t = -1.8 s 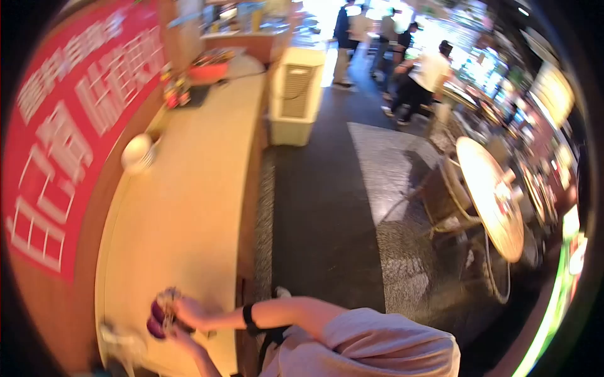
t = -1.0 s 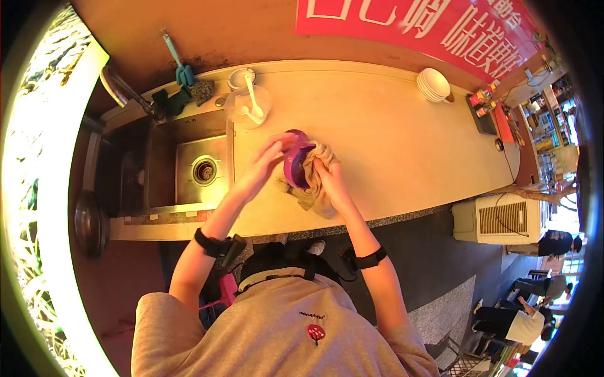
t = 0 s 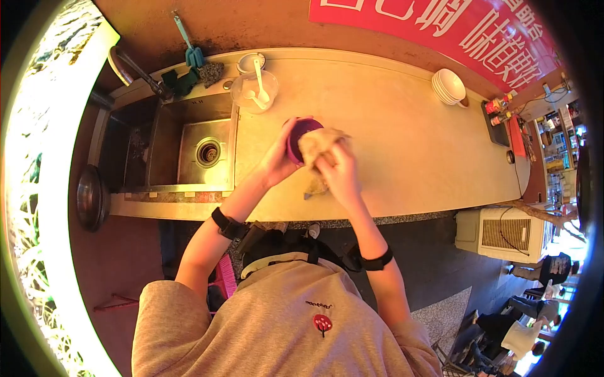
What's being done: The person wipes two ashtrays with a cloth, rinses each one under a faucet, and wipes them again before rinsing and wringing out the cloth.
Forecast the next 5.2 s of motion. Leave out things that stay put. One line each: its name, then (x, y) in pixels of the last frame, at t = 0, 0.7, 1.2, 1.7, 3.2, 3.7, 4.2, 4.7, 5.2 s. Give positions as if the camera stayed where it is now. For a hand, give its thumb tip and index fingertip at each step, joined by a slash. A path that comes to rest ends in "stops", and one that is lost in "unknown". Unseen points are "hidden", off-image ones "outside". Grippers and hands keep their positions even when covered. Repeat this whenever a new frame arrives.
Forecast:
purple ashtray: (304, 142) (302, 153) (269, 141) (262, 140) (273, 132) (282, 139) (286, 137) (314, 148) (310, 140)
beige cloth: (321, 156) (305, 182) (329, 179) (329, 183) (347, 176) (357, 178) (360, 180) (324, 185) (327, 175)
left hand: (293, 120)/(317, 122) (306, 132)/(317, 130) (247, 121)/(274, 117) (237, 119)/(265, 112) (243, 101)/(286, 97) (250, 102)/(297, 104) (256, 102)/(304, 102) (304, 120)/(326, 132) (303, 115)/(318, 112)
right hand: (318, 153)/(323, 140) (313, 144)/(314, 140) (353, 149)/(345, 147) (351, 185)/(355, 193) (379, 174)/(383, 173) (386, 178)/(382, 175) (401, 175)/(387, 159) (319, 173)/(322, 162) (317, 153)/(323, 155)

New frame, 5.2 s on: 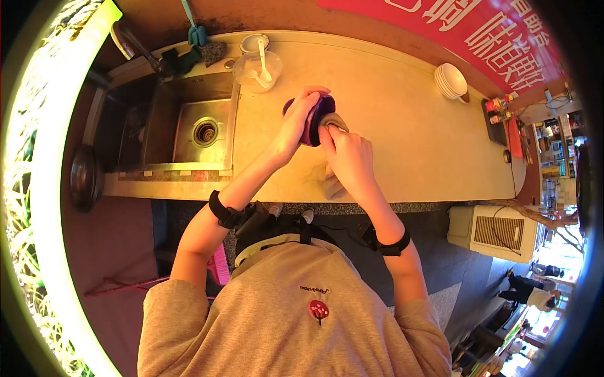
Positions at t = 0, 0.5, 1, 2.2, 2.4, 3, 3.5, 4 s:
purple ashtray: (318, 119) (317, 108) (330, 111) (308, 117) (306, 120) (307, 112) (308, 109) (308, 100)
beige cloth: (332, 156) (342, 149) (333, 131) (341, 144) (336, 143) (335, 146) (334, 143) (321, 138)
left hand: (313, 93)/(327, 92) (299, 76)/(331, 80) (322, 93)/(341, 88) (285, 84)/(325, 91) (288, 93)/(313, 97) (287, 84)/(314, 87) (282, 83)/(310, 83) (285, 75)/(307, 73)
right hand: (323, 132)/(330, 135) (370, 121)/(346, 116) (319, 139)/(324, 137) (350, 119)/(346, 127) (342, 123)/(341, 127) (347, 124)/(348, 133) (363, 117)/(352, 127) (326, 127)/(328, 131)

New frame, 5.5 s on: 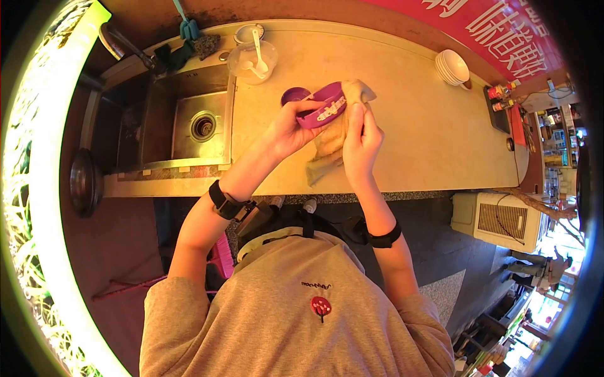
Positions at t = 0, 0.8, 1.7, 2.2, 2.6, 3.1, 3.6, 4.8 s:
purple ashtray: (321, 106) (315, 115) (268, 108) (299, 96) (301, 99) stops
beige cloth: (335, 135) (336, 137) (344, 163) (336, 164) stops
left hand: (317, 99)/(327, 94) (321, 120)/(329, 111) (260, 104)/(259, 102) (287, 84)/(284, 80) (297, 84)/(295, 80) (288, 88)/(282, 83) (287, 93)/(286, 85) (287, 91)/(288, 84)
right hand: (350, 109)/(349, 108) (349, 109)/(346, 114) (376, 124)/(373, 137) (339, 110)/(347, 106) (312, 102)/(318, 96) (313, 100)/(320, 96) (311, 102)/(317, 97) (311, 103)/(315, 97)

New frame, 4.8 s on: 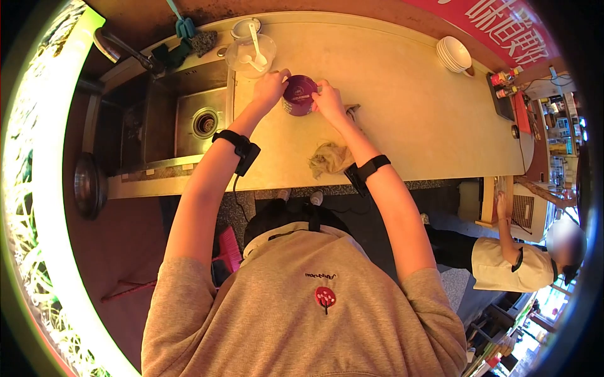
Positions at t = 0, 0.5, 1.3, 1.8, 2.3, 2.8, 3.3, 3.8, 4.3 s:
white ashtray: (246, 28) (246, 28) (246, 30) (240, 28) (245, 5) (312, 43) (327, 66) (320, 70) (317, 71)
left hand: (287, 83)/(288, 76) (243, 55)/(242, 52) (239, 33)/(235, 38) (230, 29)/(224, 35) (229, 7)/(226, 12) (293, 41)/(285, 46) (233, 36)/(227, 43) (236, 37)/(230, 39) (238, 38)/(234, 40)
right hand: (312, 94)/(316, 88) (342, 95)/(343, 86) (399, 152)/(397, 147) (390, 147)/(386, 144) (369, 83)/(364, 83) (322, 48)/(326, 44) (333, 66)/(341, 64) (327, 72)/(333, 68) (324, 77)/(331, 72)

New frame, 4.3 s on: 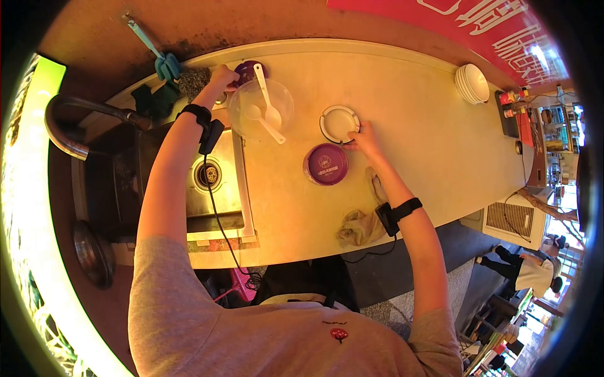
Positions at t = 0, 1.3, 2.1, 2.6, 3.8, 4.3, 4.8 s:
purple ashtray: (248, 74) (170, 219) (145, 219) (114, 217) (112, 196) (108, 180) (119, 172)
left hand: (238, 77)/(232, 79) (172, 202)/(173, 195) (158, 205)/(166, 205) (132, 206)/(142, 205) (132, 187)/(141, 184) (124, 172)/(131, 162) (146, 181)/(129, 165)
right hand: (348, 133)/(355, 125) (336, 173)/(332, 168) (140, 119)/(147, 109) (139, 123)/(139, 120) (139, 125)/(136, 120) (129, 149)/(138, 147) (142, 147)/(145, 141)

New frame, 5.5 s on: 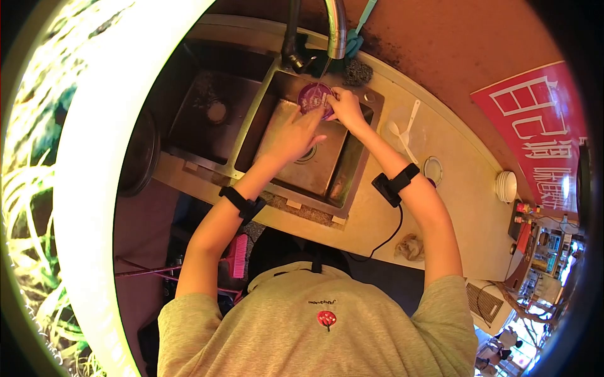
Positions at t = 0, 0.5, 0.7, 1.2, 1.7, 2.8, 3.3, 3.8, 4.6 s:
beige cloth: (410, 248) (410, 248) (410, 248) (410, 248) (410, 248) (410, 248) (410, 248) (417, 244) (350, 188)
purple ashtray: (317, 100) (312, 98) (316, 97) (307, 109) (308, 105) (306, 138) (305, 155) (310, 163) (347, 176)
left hand: (324, 137)/(320, 107) (317, 133)/(322, 111) (290, 127)/(297, 107) (305, 111)/(300, 95) (296, 98)/(297, 99) (304, 111)/(317, 125) (303, 137)/(311, 142) (311, 144)/(316, 149) (348, 158)/(360, 165)
right hand: (327, 96)/(327, 93) (326, 97)/(327, 86) (334, 99)/(330, 83) (319, 105)/(320, 94) (315, 103)/(318, 102) (314, 137)/(305, 140) (349, 163)/(349, 167) (432, 240)/(432, 244) (356, 198)/(357, 190)

